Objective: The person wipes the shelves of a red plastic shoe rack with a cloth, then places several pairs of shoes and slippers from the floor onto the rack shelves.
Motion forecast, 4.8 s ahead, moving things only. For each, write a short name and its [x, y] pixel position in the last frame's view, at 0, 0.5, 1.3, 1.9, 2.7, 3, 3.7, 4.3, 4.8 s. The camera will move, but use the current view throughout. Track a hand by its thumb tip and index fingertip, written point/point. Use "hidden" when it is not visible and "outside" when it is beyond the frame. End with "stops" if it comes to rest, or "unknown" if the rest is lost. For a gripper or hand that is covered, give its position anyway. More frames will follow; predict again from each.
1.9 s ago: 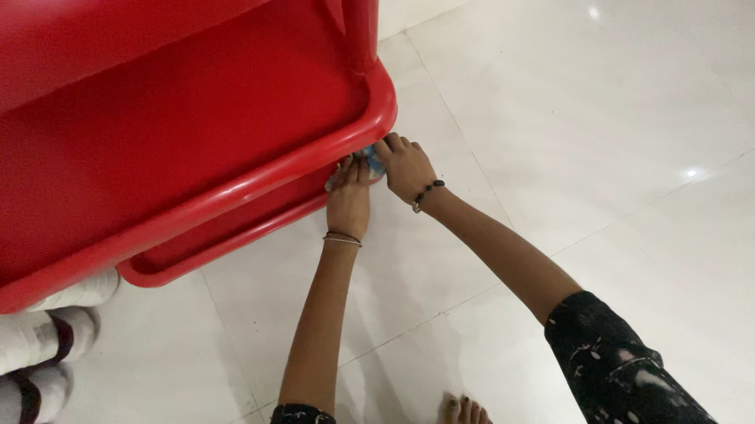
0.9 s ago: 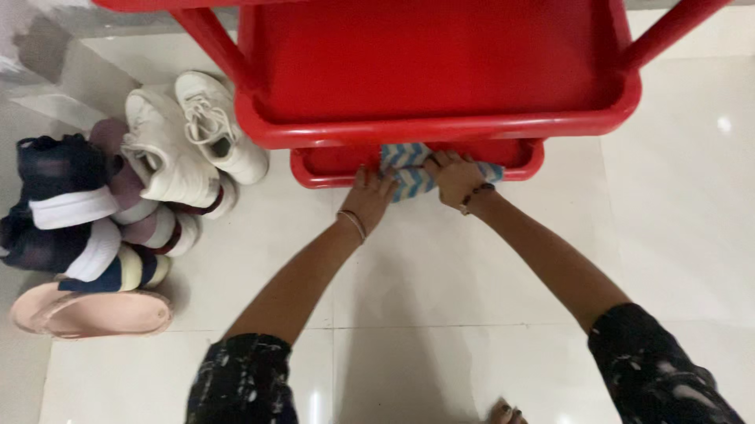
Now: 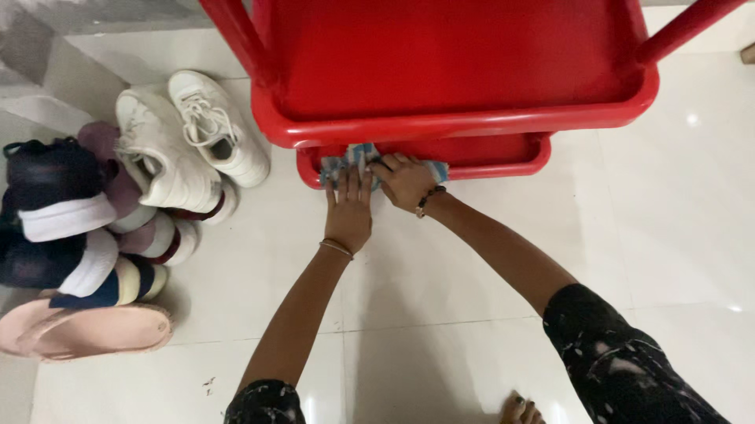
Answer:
blue and white striped cloth: [363, 166] [483, 159] [581, 137] [542, 150] [408, 169] [318, 173] [421, 171] [484, 177] [328, 126]
left hand: [364, 209]/[364, 170] [482, 194]/[483, 153] [546, 135]/[542, 128] [531, 154]/[537, 130] [392, 185]/[399, 169] [302, 199]/[311, 175] [410, 205]/[422, 175] [468, 196]/[479, 185] [313, 170]/[320, 139]
right hand: [384, 186]/[374, 167] [505, 174]/[501, 161] [593, 140]/[609, 121] [554, 159]/[565, 137] [420, 189]/[411, 166] [338, 201]/[325, 173] [450, 184]/[435, 162] [505, 186]/[501, 174] [375, 155]/[348, 132]

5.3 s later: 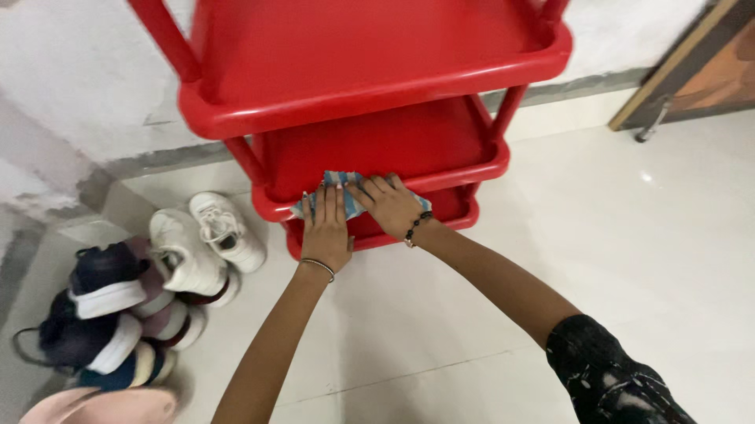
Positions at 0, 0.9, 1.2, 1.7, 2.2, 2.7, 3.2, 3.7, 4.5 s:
blue and white striped cloth: [347, 196] [474, 167] [477, 174] [501, 117] [505, 104] [486, 152] [417, 165] [301, 189] [331, 183]
left hand: [351, 236]/[335, 186] [449, 162]/[440, 129] [449, 153]/[461, 136] [470, 115]/[465, 111] [502, 115]/[493, 90] [484, 169]/[478, 145] [402, 176]/[401, 160] [277, 213]/[298, 184] [350, 228]/[339, 192]
right hand: [371, 206]/[350, 183] [494, 180]/[502, 152] [498, 176]/[501, 161] [537, 115]/[537, 102] [518, 94]/[525, 72] [501, 151]/[511, 158] [430, 169]/[431, 161] [324, 205]/[312, 190] [357, 206]/[341, 182]

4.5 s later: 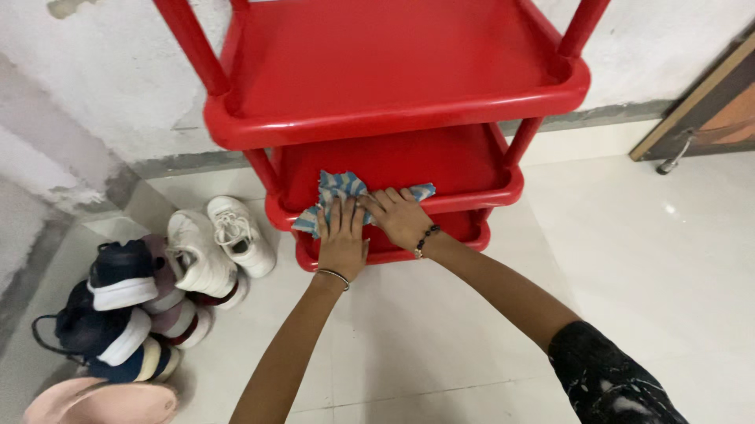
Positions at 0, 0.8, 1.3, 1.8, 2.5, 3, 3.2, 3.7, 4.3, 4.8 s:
blue and white striped cloth: [352, 196] [432, 189] [408, 188] [345, 205] [289, 217] [228, 143] [240, 146] [274, 177] [270, 174] [284, 198]
left hand: [367, 242]/[359, 205] [403, 235]/[428, 200] [381, 231]/[393, 196] [341, 232]/[340, 209] [276, 231]/[262, 211] [241, 163]/[221, 144] [251, 147]/[229, 129] [274, 189]/[259, 172] [274, 194]/[256, 168] [276, 203]/[261, 182]
right hand: [376, 220]/[361, 195] [450, 227]/[445, 185] [421, 225]/[407, 187] [362, 206]/[350, 196] [299, 216]/[295, 202] [285, 145]/[284, 138] [267, 144]/[264, 134] [283, 183]/[288, 170] [286, 185]/[284, 157] [289, 180]/[294, 168]

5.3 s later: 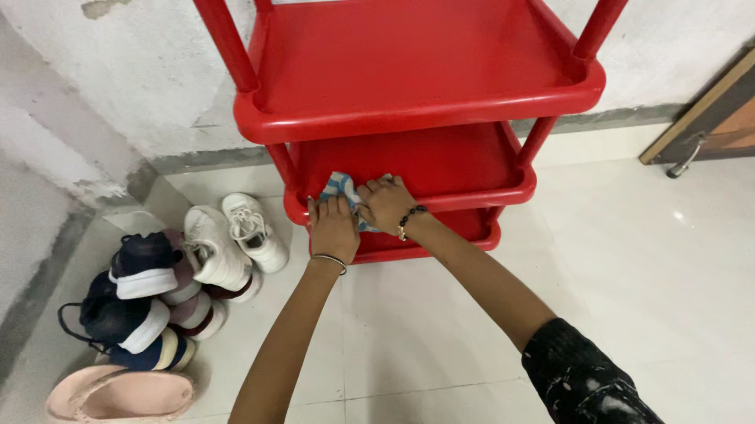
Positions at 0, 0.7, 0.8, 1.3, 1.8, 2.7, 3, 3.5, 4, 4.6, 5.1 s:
blue and white striped cloth: [348, 197] [464, 191] [467, 189] [481, 175] [518, 170] [349, 191] [297, 208] [323, 235] [347, 237] [456, 228] [501, 238]
left hand: [355, 217]/[343, 196] [453, 194]/[452, 166] [455, 187]/[456, 163] [482, 207]/[477, 183] [500, 210]/[511, 193] [328, 232]/[340, 213] [283, 244]/[283, 221] [324, 270]/[322, 237] [351, 270]/[351, 246] [453, 257]/[461, 232] [502, 257]/[509, 245]
right hand: [361, 208]/[364, 193] [480, 193]/[483, 182] [488, 189]/[490, 181] [497, 206]/[491, 179] [529, 205]/[528, 191] [363, 223]/[354, 211] [313, 248]/[306, 240] [352, 251]/[328, 241] [358, 256]/[358, 243] [477, 238]/[475, 228] [516, 253]/[515, 245]

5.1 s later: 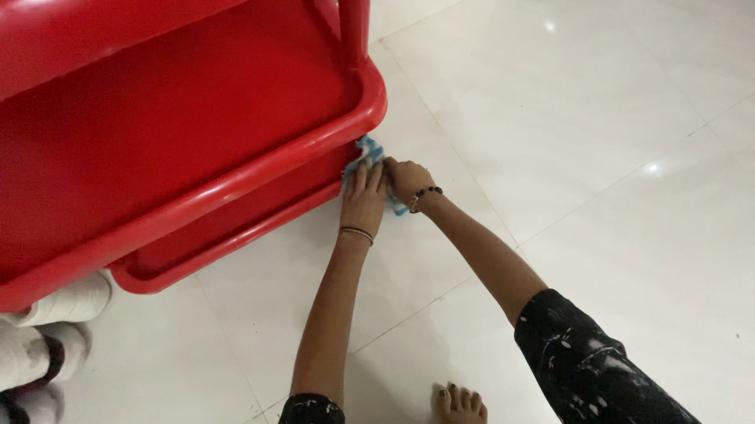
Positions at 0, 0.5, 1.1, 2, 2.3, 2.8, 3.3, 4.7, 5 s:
blue and white striped cloth: [372, 165] [386, 73] [371, 154] [240, 258] [197, 282] [266, 232] [278, 227] [166, 366] [166, 366]
left hand: [378, 191]/[382, 172] [356, 115]/[357, 119] [359, 155]/[354, 140] [211, 257]/[202, 244] [168, 283]/[153, 276] [246, 257]/[236, 231] [264, 235]/[256, 212] outside outside
right hand: [393, 176]/[390, 165] [397, 111]/[397, 75] [378, 155]/[385, 140] [253, 258]/[259, 240] [211, 281]/[208, 259] [286, 223]/[273, 215] [301, 229]/[291, 229] outside outside

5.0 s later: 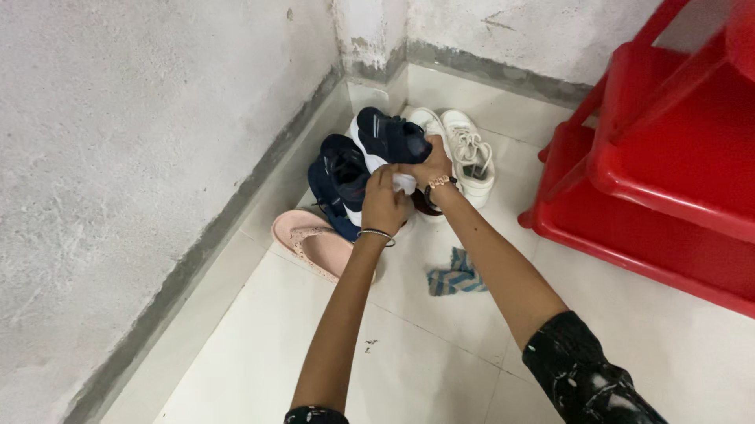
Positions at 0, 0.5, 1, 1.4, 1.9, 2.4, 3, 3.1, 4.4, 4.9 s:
navy sneaker with white sole: [389, 141] [481, 149] [633, 254] [744, 207] [652, 143] [681, 146] [673, 137] stops
navy sneaker with white sole: [344, 172] [344, 172] [344, 172] [344, 172] [344, 172] [344, 172] [339, 169] [336, 173] [704, 258] outside
left hand: [400, 193]/[395, 165] [482, 237]/[483, 219] [594, 353]/[630, 343] [661, 290]/[702, 253] [615, 232]/[617, 168] [592, 209]/[600, 157] [355, 199]/[319, 173] [346, 202]/[314, 182] [643, 370]/[680, 296] [718, 248]/[721, 190]
right hand: [396, 168]/[424, 142] [491, 232]/[522, 213] [623, 342]/[674, 339] [694, 264]/outside [627, 164]/[687, 144] [626, 185]/[665, 153] [359, 202]/[357, 158] [348, 208]/[352, 167] [640, 341]/[688, 341] [739, 199]/outside

